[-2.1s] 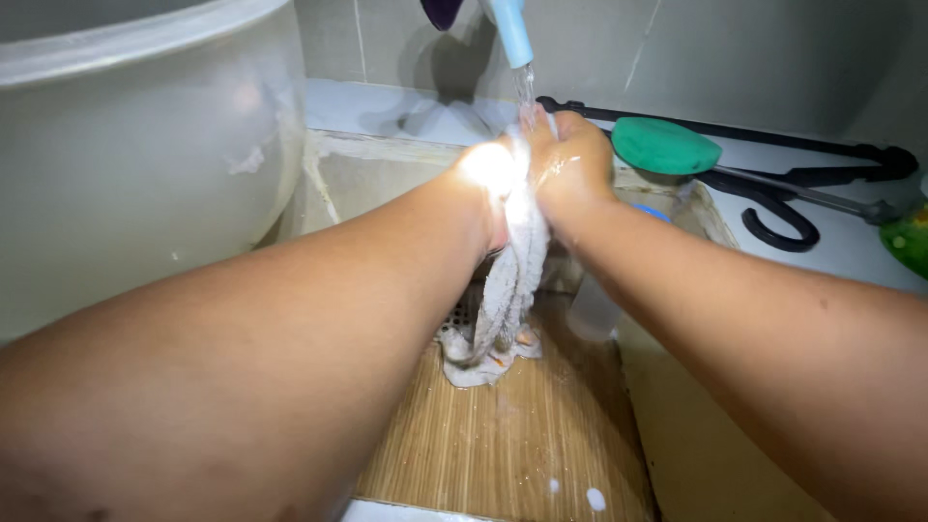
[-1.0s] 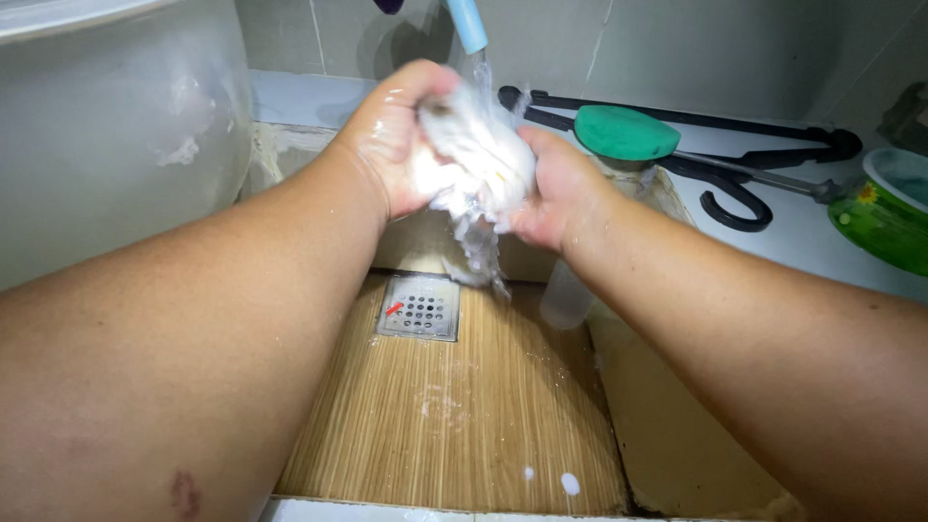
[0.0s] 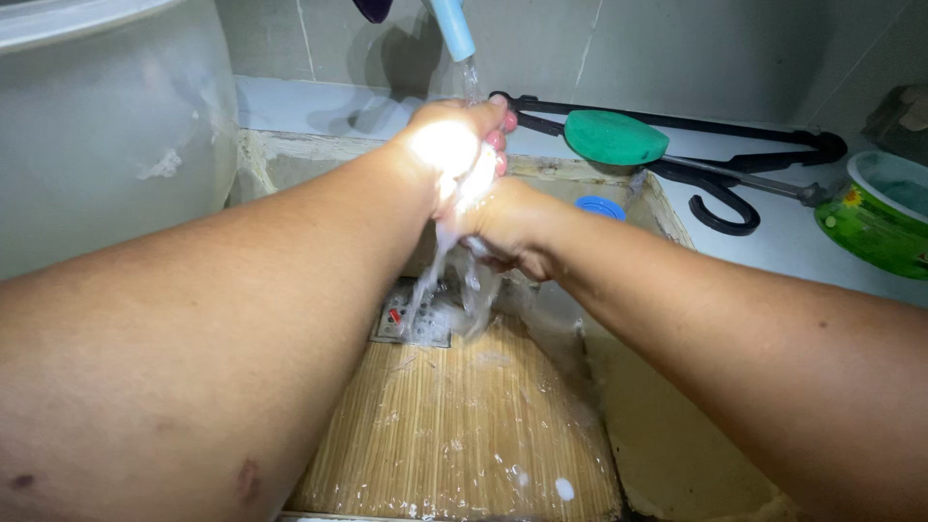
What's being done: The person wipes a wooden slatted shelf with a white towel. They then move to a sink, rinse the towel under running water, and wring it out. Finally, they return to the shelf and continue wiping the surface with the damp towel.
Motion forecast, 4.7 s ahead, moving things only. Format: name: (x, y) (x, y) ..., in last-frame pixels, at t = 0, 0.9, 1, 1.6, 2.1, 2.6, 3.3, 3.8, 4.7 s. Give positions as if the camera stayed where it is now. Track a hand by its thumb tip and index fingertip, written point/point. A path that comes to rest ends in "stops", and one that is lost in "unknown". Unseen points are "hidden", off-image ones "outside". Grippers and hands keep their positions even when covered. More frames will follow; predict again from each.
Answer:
white towel with orange markings: (473, 188) (466, 189) (475, 198) (476, 184) (478, 284) (492, 256) (461, 306) (592, 327) hidden
dark purple faucet handle: (371, 9) (371, 9) outside outside outside outside outside outside hidden
left hand: (505, 102)/(506, 123) (458, 54)/(424, 53) outside/(396, 29) (410, 29)/(414, 100) (501, 181)/(517, 191) (506, 164)/(509, 193) (413, 227)/(436, 246) (518, 196)/(519, 267) unknown
right hand: (438, 226)/(447, 223) (451, 170)/(442, 169) (463, 157)/(447, 170) (471, 120)/(450, 153) (459, 245)/(447, 258) (454, 309)/(458, 300) (479, 342)/(481, 313) (537, 362)/(557, 346) unknown

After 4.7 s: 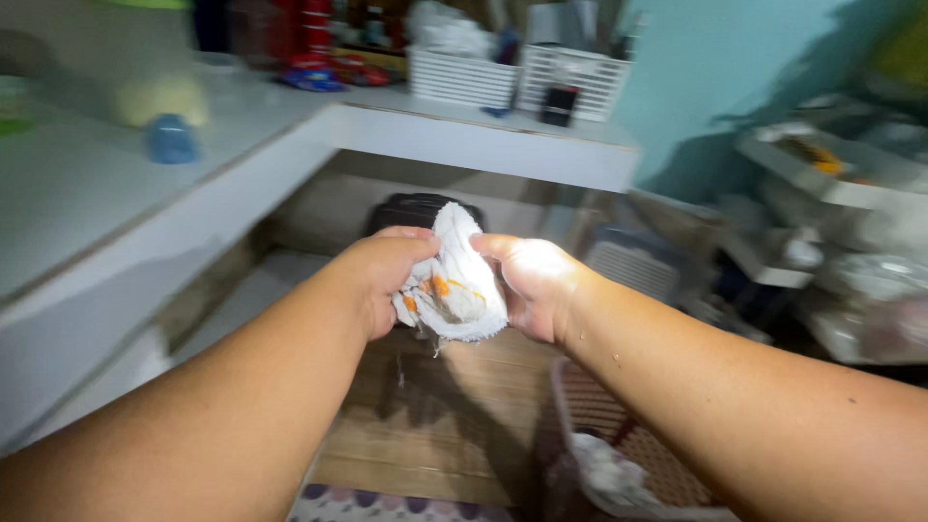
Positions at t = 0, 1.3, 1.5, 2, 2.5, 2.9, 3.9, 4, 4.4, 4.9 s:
white towel with orange markings: (452, 281) outside outside outside outside outside outside outside outside outside
left hand: (437, 237)/(438, 236) outside outside outside outside outside outside outside outside outside
right hand: (474, 239)/(449, 250) outside outside outside outside outside outside outside outside outside

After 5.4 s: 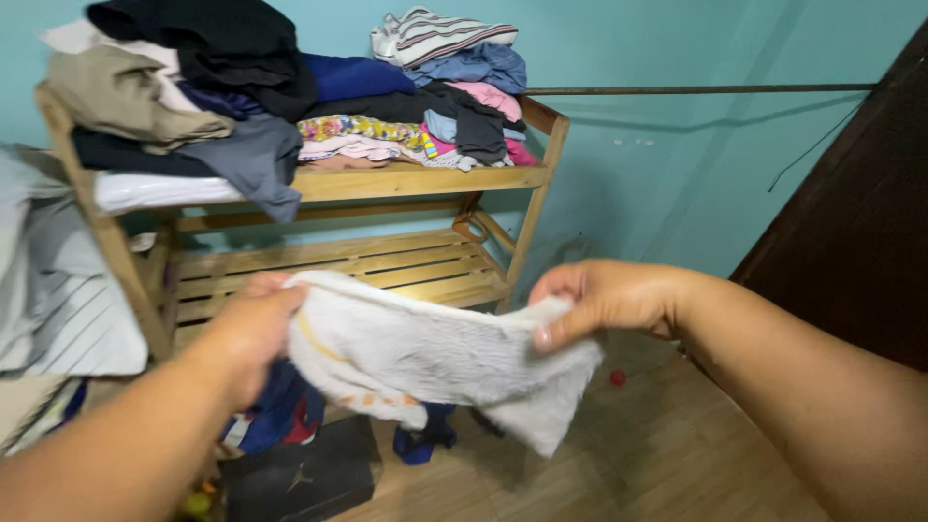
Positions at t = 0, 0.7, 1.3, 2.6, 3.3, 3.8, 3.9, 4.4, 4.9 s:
white towel with orange markings: (442, 355) (521, 271) (564, 269) (586, 273) (437, 241) (400, 290) (399, 290) (381, 293) (387, 295)
left hand: (308, 287)/(312, 286) (502, 211)/(522, 234) (529, 229)/(529, 232) (547, 206)/(564, 233) (418, 223)/(416, 225) (383, 293)/(383, 292) (370, 303)/(368, 302) (369, 287)/(358, 266) (362, 285)/(345, 265)
right hand: (543, 322)/(538, 318) (539, 202)/(517, 237) (594, 245)/(573, 231) (568, 221)/(550, 236) (452, 208)/(443, 204) (422, 294)/(413, 296) (417, 281)/(406, 280) (371, 289)/(369, 275) (394, 291)/(390, 286)

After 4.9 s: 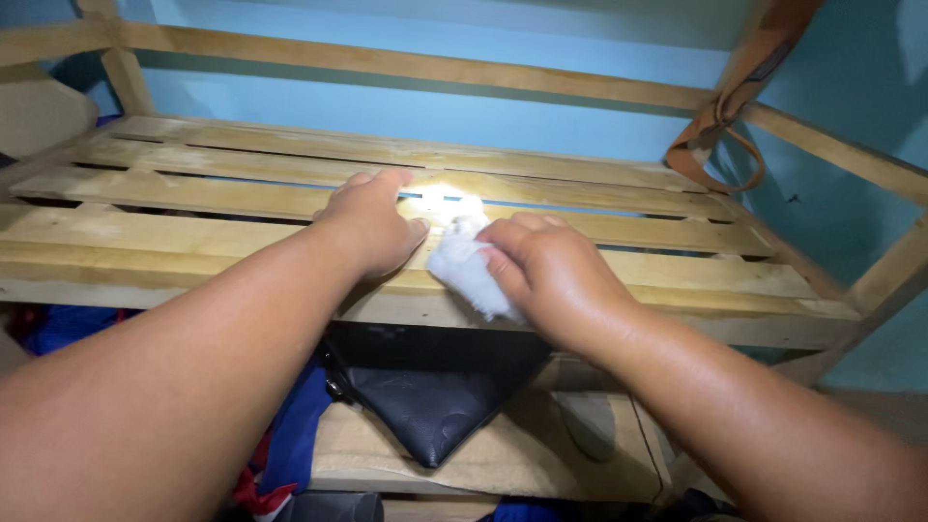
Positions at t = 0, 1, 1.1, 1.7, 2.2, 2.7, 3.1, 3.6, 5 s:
white towel with orange markings: (471, 264) (437, 147) (370, 145) (624, 161) (592, 179) (647, 201) (724, 220) (550, 260) (475, 303)
left hand: (424, 228)/(402, 176) (416, 224)/(379, 187) stops
right hand: (492, 257)/(486, 244) (424, 157)/(432, 158) (364, 165)/(365, 164) (628, 179)/(623, 173) (633, 206)/(596, 189) (670, 238)/(640, 226) (768, 256)/(722, 240) (603, 286)/(572, 275) (461, 335)/(460, 264)

